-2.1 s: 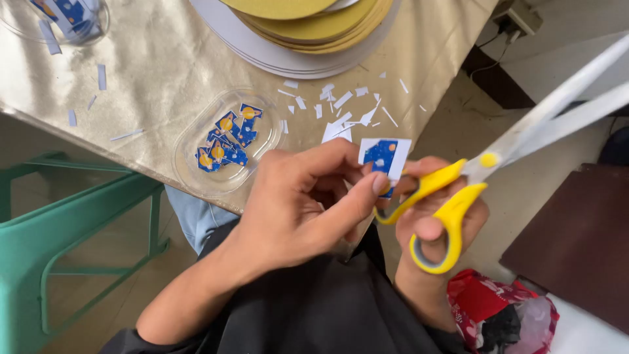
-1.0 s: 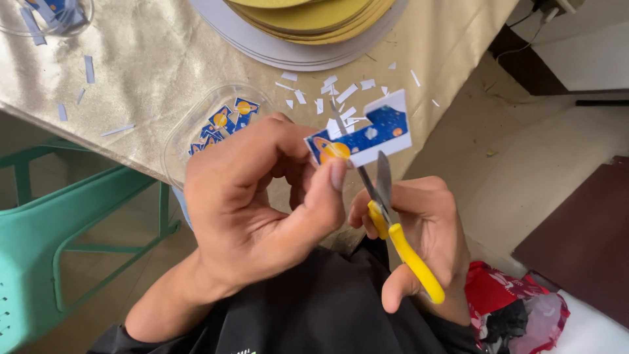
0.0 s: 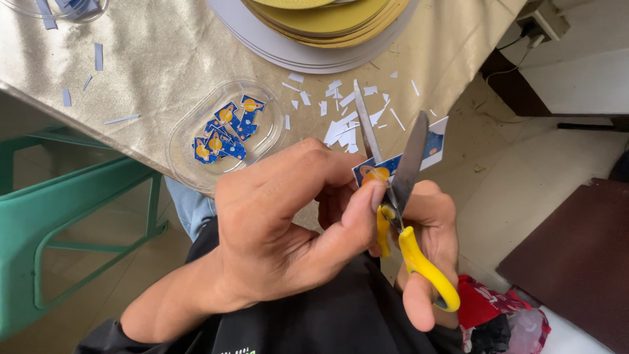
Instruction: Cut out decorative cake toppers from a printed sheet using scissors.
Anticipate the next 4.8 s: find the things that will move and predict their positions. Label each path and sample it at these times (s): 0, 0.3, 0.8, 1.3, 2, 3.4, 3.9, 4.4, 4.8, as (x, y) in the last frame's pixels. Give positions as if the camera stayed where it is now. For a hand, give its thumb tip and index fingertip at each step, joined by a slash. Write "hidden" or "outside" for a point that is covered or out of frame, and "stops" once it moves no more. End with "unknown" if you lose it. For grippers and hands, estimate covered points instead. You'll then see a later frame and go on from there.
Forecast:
yellow-handled scissors: (395, 211) (395, 214) (391, 213) (398, 211) (407, 211) (409, 212) (409, 222) (403, 227) (398, 224)
blue space-print number 1 topper: (399, 162) (405, 168) (400, 167) (406, 162) (422, 159) (410, 173) (414, 184) (406, 184) (395, 182)
left hand: (374, 185)/(358, 179) (372, 191)/(361, 185) (369, 191)/(356, 188) (375, 191)/(368, 191) (382, 176)/(377, 181) (399, 182)/(377, 200) (409, 189)/(376, 216) (404, 188)/(384, 217) (391, 183)/(380, 207)
right hand: (430, 322)/(382, 239) (425, 332)/(378, 233) (420, 325)/(382, 235) (429, 319)/(379, 242) (441, 318)/(371, 223) (424, 307)/(383, 232) (431, 327)/(387, 242) (418, 317)/(383, 221) (403, 310)/(371, 233)

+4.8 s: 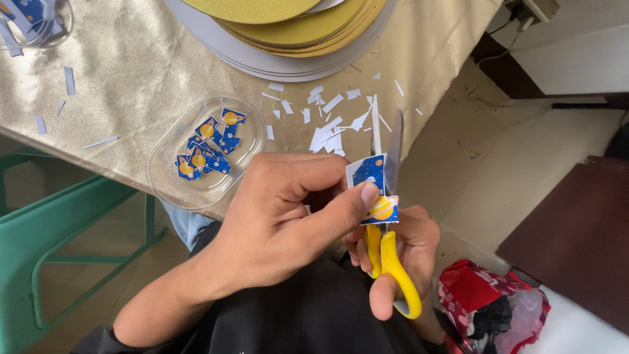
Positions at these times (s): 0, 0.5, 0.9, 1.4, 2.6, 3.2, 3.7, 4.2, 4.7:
yellow-handled scissors: (384, 226) (377, 216) (456, 152) (466, 153) (388, 221) (379, 221) (376, 222) (374, 223) (385, 203)
blue space-print number 1 topper: (372, 189) (367, 178) (370, 215) (361, 202) (348, 180) (335, 182) (332, 189) (332, 188) (332, 176)
left hand: (368, 191)/(360, 214) (365, 181)/(355, 209) (359, 242)/(348, 232) (364, 204)/(361, 193) (364, 189)/(365, 192) (353, 188)/(352, 197) (349, 196)/(344, 202) (348, 195)/(347, 203) (350, 186)/(343, 188)
right hand: (390, 313)/(360, 235) (379, 287)/(353, 235) (391, 210)/(401, 169) (398, 211)/(407, 178) (404, 321)/(368, 234) (394, 316)/(361, 237) (385, 318)/(361, 237) (389, 311)/(354, 238) (379, 278)/(358, 228)

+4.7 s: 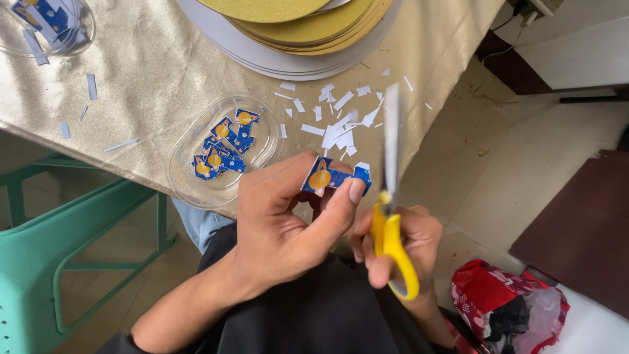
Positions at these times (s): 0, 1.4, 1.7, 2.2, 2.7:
yellow-handled scissors: (388, 204) (380, 217) (387, 215) (384, 212) (382, 212)
blue space-print number 1 topper: (336, 178) (340, 151) (350, 164) stops
left hand: (354, 188)/(348, 190) (351, 173)/(321, 175) (362, 182)/(324, 196) (357, 179)/(326, 194) (356, 179)/(327, 190)
right hand: (384, 279)/(362, 229) (381, 309)/(357, 220) (388, 309)/(362, 228) (385, 302)/(362, 225) (384, 300)/(363, 224)

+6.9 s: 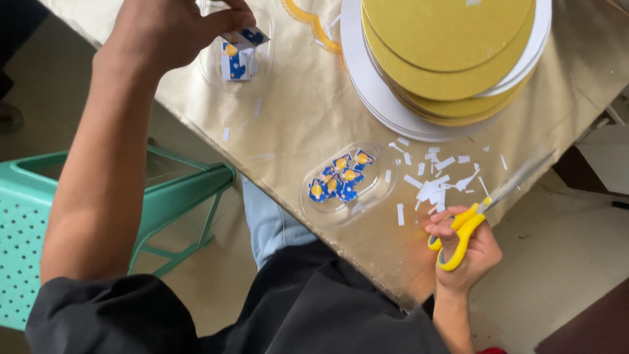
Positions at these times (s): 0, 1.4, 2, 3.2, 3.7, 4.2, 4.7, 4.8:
yellow-handled scissors: (486, 204) (551, 116) (464, 76) outside outside outside hidden hidden
blue space-print number 1 topper: (246, 36) outside outside hidden outside hidden hidden hidden
clear oval tray of trimmed toppers: (346, 181) (346, 181) (378, 98) outside hidden hidden hidden hidden
left hand: (249, 10)/(242, 0) outside outside outside outside unknown
right hand: (451, 219)/(451, 213) (491, 104)/(513, 116) (417, 85)/(463, 88) outside outside outside unknown

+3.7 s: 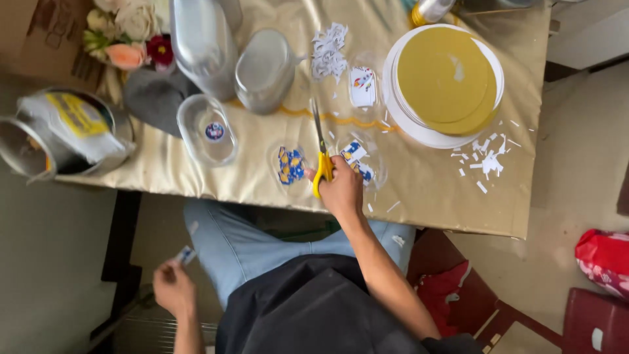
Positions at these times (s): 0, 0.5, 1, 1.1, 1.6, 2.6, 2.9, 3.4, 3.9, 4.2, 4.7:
yellow-handled scissors: (322, 152) (363, 199) (424, 221) (420, 210) (407, 157) (460, 171) (475, 168) (428, 283) (434, 290) stops
blue space-print number 1 topper: (185, 256) (278, 246) (370, 275) (372, 265) (330, 210) (312, 173) (343, 191) (400, 226) (411, 258) stops
clear oval tray of untrimmed printed pieces: (358, 162) (358, 162) (358, 162) (358, 162) (371, 168) (420, 185) stops
left hand: (176, 265)/(173, 267) (272, 263)/(271, 256) (363, 293)/(358, 285) (369, 284)/(364, 278) (328, 218)/(324, 215) (306, 179)/(301, 173) (340, 202)/(340, 202) (397, 247)/(397, 239) (413, 279)/(411, 279) (411, 282)/(408, 283) (406, 280)/(402, 285)
right hand: (304, 173)/(325, 167) (346, 231)/(352, 214) (387, 271)/(396, 243) (384, 261)/(395, 235) (390, 173)/(405, 167) (430, 187)/(439, 183) (447, 182)/(459, 179) (441, 348)/(416, 299) outside/(408, 291) outside/(408, 287) outside/(409, 294)

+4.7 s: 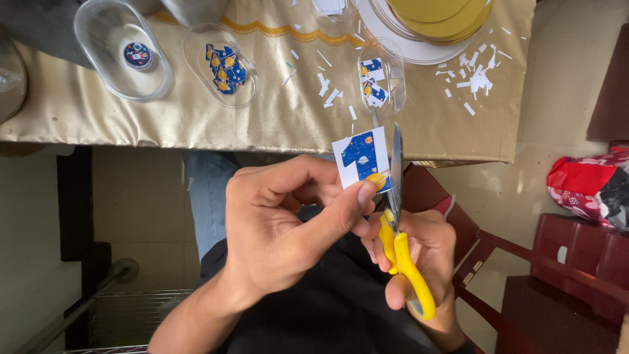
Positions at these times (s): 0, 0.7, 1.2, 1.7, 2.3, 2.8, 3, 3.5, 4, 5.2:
yellow-handled scissors: (393, 220) (396, 214) (393, 211) (380, 219) (381, 218) (388, 220) (393, 220) (406, 218) (404, 218) (391, 217)
blue space-print number 1 topper: (363, 162) (365, 155) (351, 156) (352, 163) (367, 159) (375, 160) (377, 160) (391, 159) (383, 165) (373, 170)
left hand: (360, 193)/(354, 202) (362, 185)/(359, 191) (345, 180)/(343, 182) (341, 182)/(336, 181) (349, 174)/(335, 182) (353, 178)/(346, 184) (360, 186)/(350, 196) (367, 185)/(360, 181) (359, 185)/(353, 187) (363, 177)/(352, 179)
right hand: (402, 304)/(368, 232) (405, 298)/(373, 241) (412, 297)/(372, 223) (401, 307)/(367, 234) (403, 303)/(368, 236) (412, 303)/(371, 239) (420, 308)/(371, 239) (431, 310)/(376, 243) (426, 307)/(377, 243) (402, 301)/(369, 242)

